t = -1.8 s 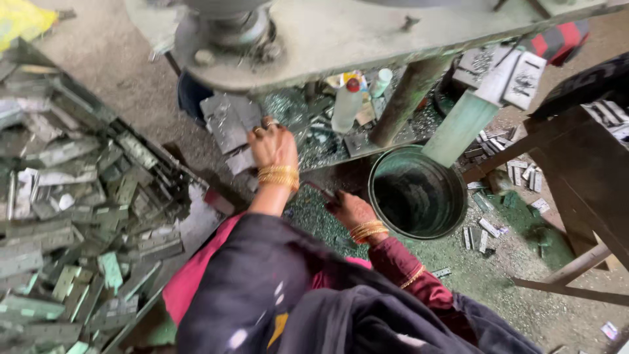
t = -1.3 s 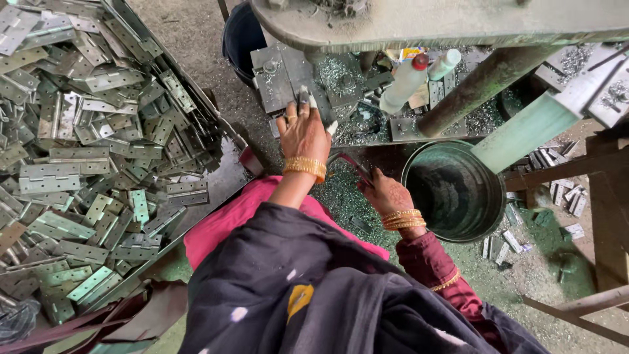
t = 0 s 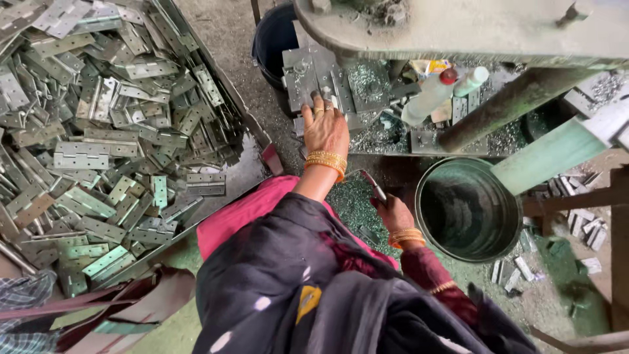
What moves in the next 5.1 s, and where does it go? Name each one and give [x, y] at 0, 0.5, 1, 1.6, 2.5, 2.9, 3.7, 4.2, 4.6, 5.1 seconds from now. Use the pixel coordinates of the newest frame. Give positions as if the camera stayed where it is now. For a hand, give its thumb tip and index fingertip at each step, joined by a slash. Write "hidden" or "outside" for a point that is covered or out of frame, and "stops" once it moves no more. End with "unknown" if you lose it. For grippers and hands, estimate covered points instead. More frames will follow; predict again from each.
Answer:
steel hinge: [329, 84] [327, 86] [331, 82] [329, 77] [333, 69] [333, 69] [333, 69] [333, 69] hidden hidden
steel hinge: [206, 183] [206, 183] [206, 183] [206, 183] [211, 183] [218, 182] [309, 101] [340, 99] [331, 87] [329, 79]
left hand: [340, 118]/[332, 108] [335, 114]/[329, 111] [333, 113]/[327, 106] [338, 109]/[334, 103] [219, 198]/[209, 173] [214, 190]/[209, 178] [313, 129]/[319, 116] [355, 120]/[337, 108] [346, 113]/[332, 101] [335, 109]/[329, 96]
right hand: [374, 200]/[382, 202] [374, 206]/[383, 208] [374, 207]/[380, 206] [374, 203]/[382, 204] [382, 204]/[397, 207] [385, 200]/[397, 199] [381, 199]/[391, 197] [380, 198]/[390, 198] [378, 201]/[386, 201] [375, 201]/[381, 202]

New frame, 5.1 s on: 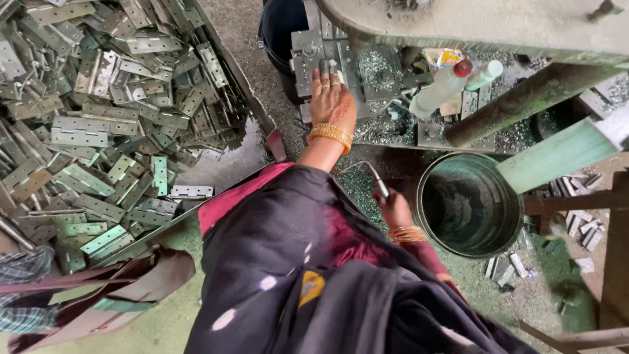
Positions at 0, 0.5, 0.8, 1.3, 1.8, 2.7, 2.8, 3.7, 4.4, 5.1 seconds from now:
steel hinge: [339, 61] [341, 56] [338, 55] [336, 48] [352, 104] [348, 95] [344, 90] [338, 70] [325, 56] [341, 58]
left hand: [343, 94]/[336, 81] [351, 94]/[344, 80] [346, 86]/[336, 76] [343, 80]/[338, 67] [358, 126]/[362, 120] [357, 117]/[348, 104] [354, 108]/[345, 99] [343, 93]/[335, 81] [345, 94]/[340, 75] [162, 196]/[164, 197]
right hand: [377, 191]/[383, 192] [374, 187]/[382, 190] [379, 191]/[387, 192] [375, 190]/[381, 190] [380, 191]/[391, 187] [381, 190]/[392, 190] [383, 190]/[393, 191] [381, 199]/[383, 199] [370, 198]/[368, 193] [383, 198]/[392, 199]

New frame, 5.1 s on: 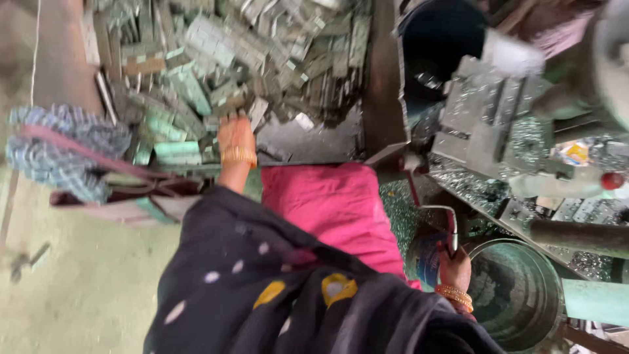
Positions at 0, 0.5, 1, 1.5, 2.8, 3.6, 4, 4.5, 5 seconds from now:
bent metal lever with red handle: [450, 212] [474, 219] [507, 196] hidden [449, 204] [452, 216] [447, 213] [463, 219] [472, 210]
steel hinge: [234, 108] [358, 147] [455, 229] [464, 156] [497, 122] [518, 107] [513, 92] [536, 161] [506, 149]
left hand: [242, 127]/[242, 129] [352, 146]/[363, 129] [460, 213]/[456, 211] [454, 130]/[455, 123] [479, 158]/[481, 142] [486, 137]/[486, 119] [492, 121]/[492, 105] [519, 178]/[539, 164] [485, 174]/[481, 160]
right hand: [440, 244]/[447, 249] [468, 245]/[495, 239] [452, 235]/[453, 212] [506, 202]/[546, 176] [440, 231]/[441, 233] [440, 238]/[442, 239] [431, 233]/[432, 233] [454, 242]/[466, 240] [464, 244]/[478, 243]

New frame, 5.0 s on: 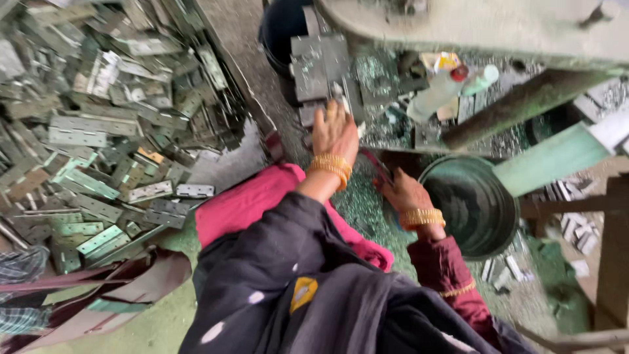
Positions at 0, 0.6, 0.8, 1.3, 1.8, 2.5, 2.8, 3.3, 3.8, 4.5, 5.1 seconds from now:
bent metal lever with red handle: [370, 156] [365, 164] [363, 169] [363, 171] [371, 165] [373, 172] [370, 166] [357, 135] [363, 146] [370, 158] [364, 162]
steel hinge: [343, 98] [337, 81] [340, 79] [339, 78] [337, 59] [328, 69] [328, 69] [328, 69] [328, 69] hidden hidden
shiny steel hinge: [195, 191] [195, 191] [195, 191] [195, 191] [195, 191] [183, 187] [179, 174] [282, 163] [331, 123] [340, 66] [330, 71]
left hand: [350, 124]/[343, 115] [349, 107]/[338, 103] [349, 102]/[336, 94] [340, 104]/[336, 102] [341, 90]/[335, 83] [194, 188]/[197, 173] [197, 188]/[201, 185] [289, 168]/[284, 154] [321, 113]/[313, 101] [352, 97]/[343, 90] [341, 103]/[336, 97]
right hand: [379, 186]/[393, 179] [373, 193]/[382, 195] [372, 190]/[381, 194] [372, 193]/[377, 196] [376, 197]/[385, 200] [372, 198]/[378, 201] [378, 194]/[393, 190] [289, 187]/[294, 160] [356, 142]/[370, 101] [373, 184]/[379, 184] [369, 185]/[379, 192]

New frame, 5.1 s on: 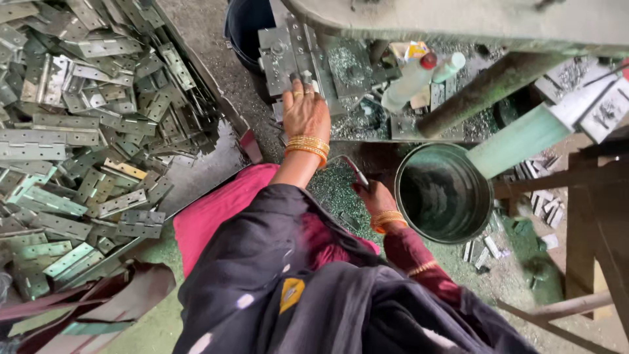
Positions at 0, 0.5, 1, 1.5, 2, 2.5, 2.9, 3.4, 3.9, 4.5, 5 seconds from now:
bent metal lever with red handle: [348, 160] [349, 160] [350, 167] [347, 158] [349, 161] [347, 167] [348, 170] [351, 166] [353, 160] [363, 160] [352, 166]
shiny steel hinge: [310, 71] [317, 70] [307, 58] [328, 106] [320, 95] [316, 91] [314, 84] [310, 67] stops
dark steel hinge: [142, 223] [142, 223] [142, 223] [142, 223] [142, 223] [142, 223] [142, 223] [142, 223] [142, 223] [140, 220] [163, 194]
left hand: [322, 103]/[316, 97] [317, 94]/[312, 85] [314, 83]/[309, 75] [324, 134]/[321, 121] [326, 114]/[315, 107] [324, 110]/[316, 100] [319, 106]/[315, 100] [315, 96]/[311, 89] [290, 100]/[282, 88] [167, 221]/[153, 204] [177, 191]/[167, 184]
right hand: [355, 184]/[365, 190] [360, 191]/[371, 196] [358, 193]/[367, 193] [356, 188]/[367, 191] [357, 186]/[366, 184] [351, 195]/[358, 197] [349, 193]/[357, 195] [356, 193]/[367, 196] [361, 188]/[368, 191] [370, 191]/[376, 190] [359, 194]/[370, 194]

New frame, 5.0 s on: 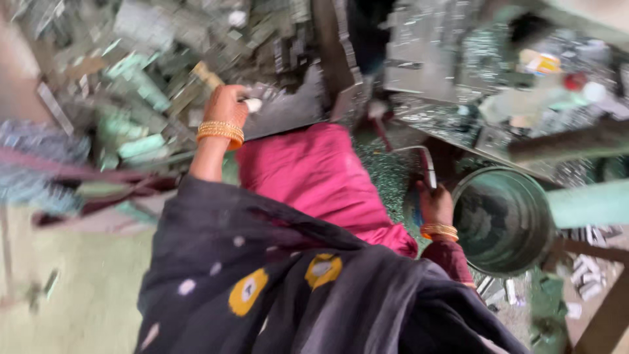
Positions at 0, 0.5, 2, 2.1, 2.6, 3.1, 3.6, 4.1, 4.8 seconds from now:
dark steel hinge: [250, 102] [453, 73] [457, 33] [459, 20] [467, 76] [458, 73] [462, 62] [454, 44] [454, 22]
left hand: [257, 105]/[250, 95] [440, 100]/[427, 88] [439, 64]/[437, 54] [435, 67]/[430, 59] [439, 113]/[441, 83] [451, 95]/[431, 83] [446, 89]/[440, 84] [434, 78]/[425, 78] [440, 54]/[434, 51]

